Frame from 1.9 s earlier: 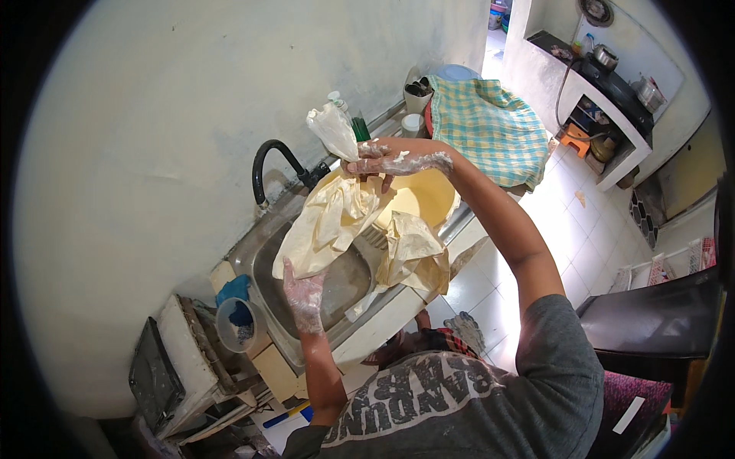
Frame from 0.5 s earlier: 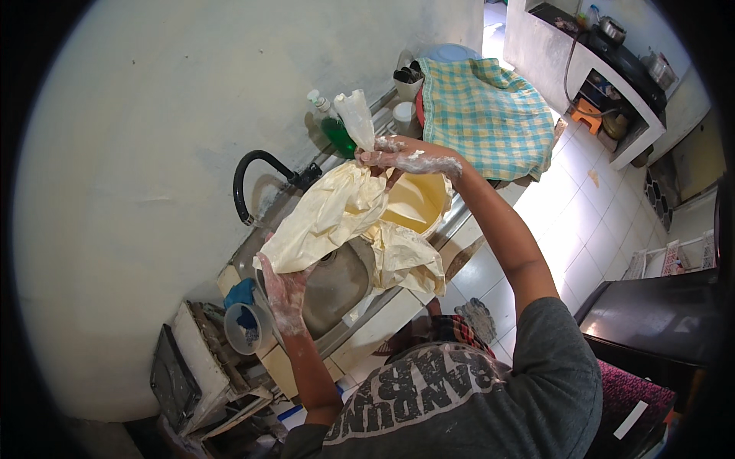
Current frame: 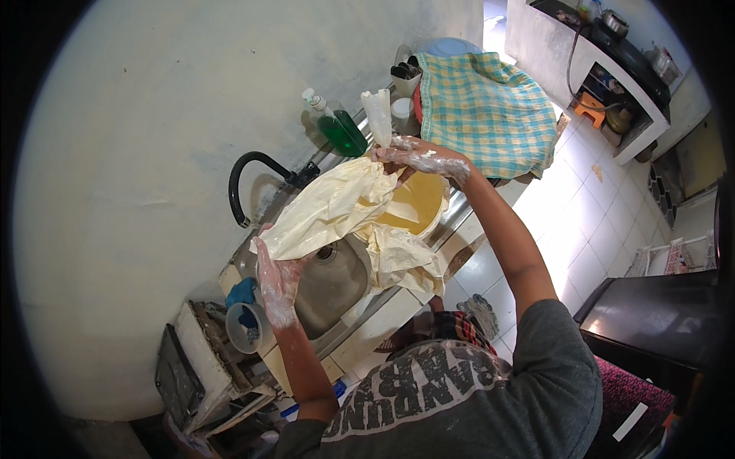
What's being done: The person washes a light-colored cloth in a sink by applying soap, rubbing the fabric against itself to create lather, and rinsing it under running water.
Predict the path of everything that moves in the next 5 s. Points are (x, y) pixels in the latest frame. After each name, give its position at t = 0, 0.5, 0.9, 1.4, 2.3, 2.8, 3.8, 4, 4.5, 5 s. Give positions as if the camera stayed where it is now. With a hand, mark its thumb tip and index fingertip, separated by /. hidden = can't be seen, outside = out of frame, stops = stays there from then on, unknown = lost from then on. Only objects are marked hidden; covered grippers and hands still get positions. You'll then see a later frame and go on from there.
cream-coated plastic piping bag: (333, 205) (341, 196) (345, 188) (348, 181) (346, 163) (355, 176) (362, 175) (360, 173) (328, 210) (349, 209)
left hand: (256, 240)/(274, 223) (259, 219)/(276, 206) (248, 206)/(273, 191) (310, 204)/(287, 184) (334, 200)/(322, 184) (310, 200)/(306, 186) (300, 201)/(301, 179) (346, 212)/(340, 191) (295, 232)/(319, 197) (317, 215)/(327, 200)
right hand: (380, 152)/(377, 159) (398, 149)/(394, 158) (405, 133)/(401, 143) (399, 156)/(406, 148) (412, 135)/(411, 135) (410, 149)/(416, 142) (422, 144)/(423, 132) (433, 138)/(434, 126) (350, 180)/(340, 151) (376, 197)/(362, 157)

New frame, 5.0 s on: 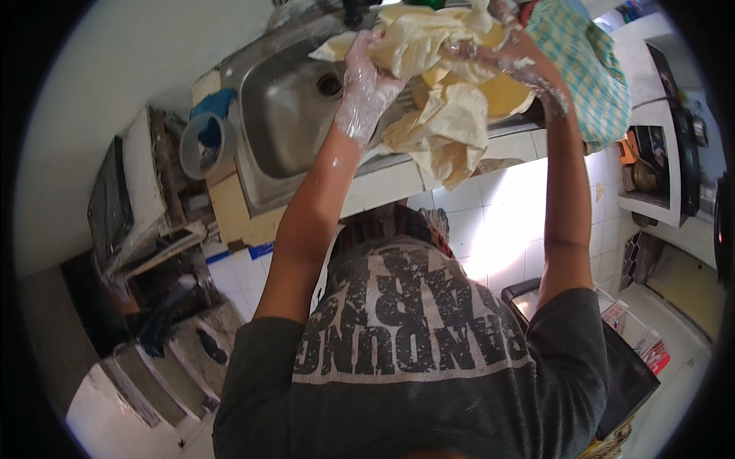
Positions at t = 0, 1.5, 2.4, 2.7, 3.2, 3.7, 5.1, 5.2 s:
cream-coated plastic piping bag: (423, 41) (462, 26) (319, 111) (321, 232) (360, 199) (364, 188) hidden hidden
left hand: (374, 30)/(391, 24) (444, 51)/(444, 21) (300, 148)/(281, 128) (238, 231)/(231, 209) (290, 302)/(284, 294) (301, 296)/(297, 289) (423, 134)/(419, 118) (424, 134)/(419, 120)
right hand: (478, 45)/(478, 3) (472, 52)/(471, 18) (345, 115)/(344, 86) (333, 250)/(327, 227) (367, 199)/(367, 190) (357, 182)/(362, 177) (477, 120)/(488, 109) (475, 122)/(486, 113)

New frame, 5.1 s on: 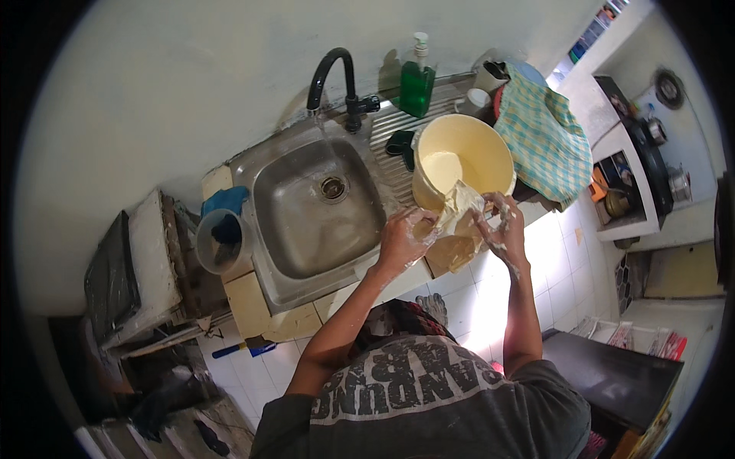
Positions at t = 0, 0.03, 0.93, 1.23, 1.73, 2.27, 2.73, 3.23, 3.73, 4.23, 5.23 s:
cream-coated plastic piping bag: (458, 224) (459, 223) (349, 178) (347, 180) (332, 183) (335, 183) (332, 182) (344, 177) stops
left hand: (436, 230)/(431, 217) (436, 230)/(432, 218) (322, 164)/(319, 159) (322, 163)/(319, 158) (305, 173)/(305, 165) (304, 172)/(306, 162) (309, 153)/(311, 146) (322, 148)/(325, 143) stops
right hand: (478, 212)/(485, 202) (477, 214)/(483, 205) (345, 135)/(347, 135) (342, 140)/(345, 137) (316, 137)/(324, 139) (305, 143)/(321, 148) (330, 135)/(332, 140) (345, 132)/(348, 144) (346, 129)/(350, 143) stops

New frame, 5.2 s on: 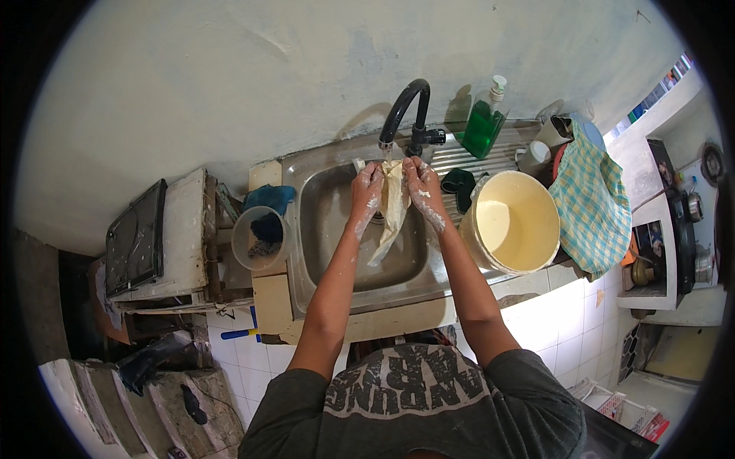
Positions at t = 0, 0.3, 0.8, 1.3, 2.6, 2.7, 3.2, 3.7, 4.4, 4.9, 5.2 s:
cream-coated plastic piping bag: (393, 205) (394, 206) (396, 213) (383, 225) (375, 239) (378, 252) (358, 255) (359, 249) (362, 249) (353, 261) (351, 253)
left hand: (380, 170)/(382, 169) (379, 170)/(381, 170) (375, 181)/(378, 179) (339, 211)/(345, 212) (360, 216)/(370, 217) (366, 217)/(378, 221) (355, 221)/(367, 221) (340, 236)/(350, 235) (342, 239)/(353, 238) (334, 242)/(344, 242) (340, 236)/(346, 233)
right hand: (409, 159)/(409, 175) (408, 159)/(410, 176) (388, 180)/(400, 174) (372, 188)/(373, 188) (365, 219)/(371, 229) (371, 214)/(376, 225) (363, 219)/(370, 230) (382, 220)/(380, 224) (397, 197)/(381, 208) (383, 228)/(378, 236) (362, 235)/(367, 235)

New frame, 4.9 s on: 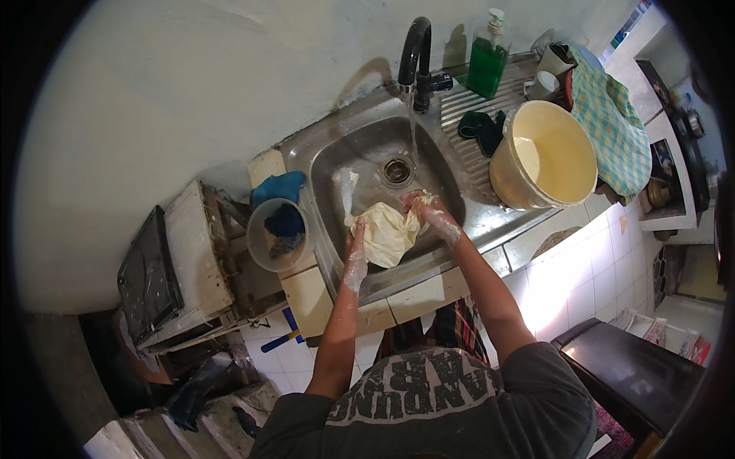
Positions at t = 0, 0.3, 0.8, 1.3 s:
cream-coated plastic piping bag: (386, 233) (382, 225) (383, 225) (394, 209)
left hand: (361, 218)/(370, 215) (365, 209)/(370, 205) (354, 220)/(366, 205) (388, 199)/(395, 193)
right hand: (410, 190)/(406, 200) (390, 202)/(394, 201) (353, 230)/(366, 222) (392, 196)/(400, 205)

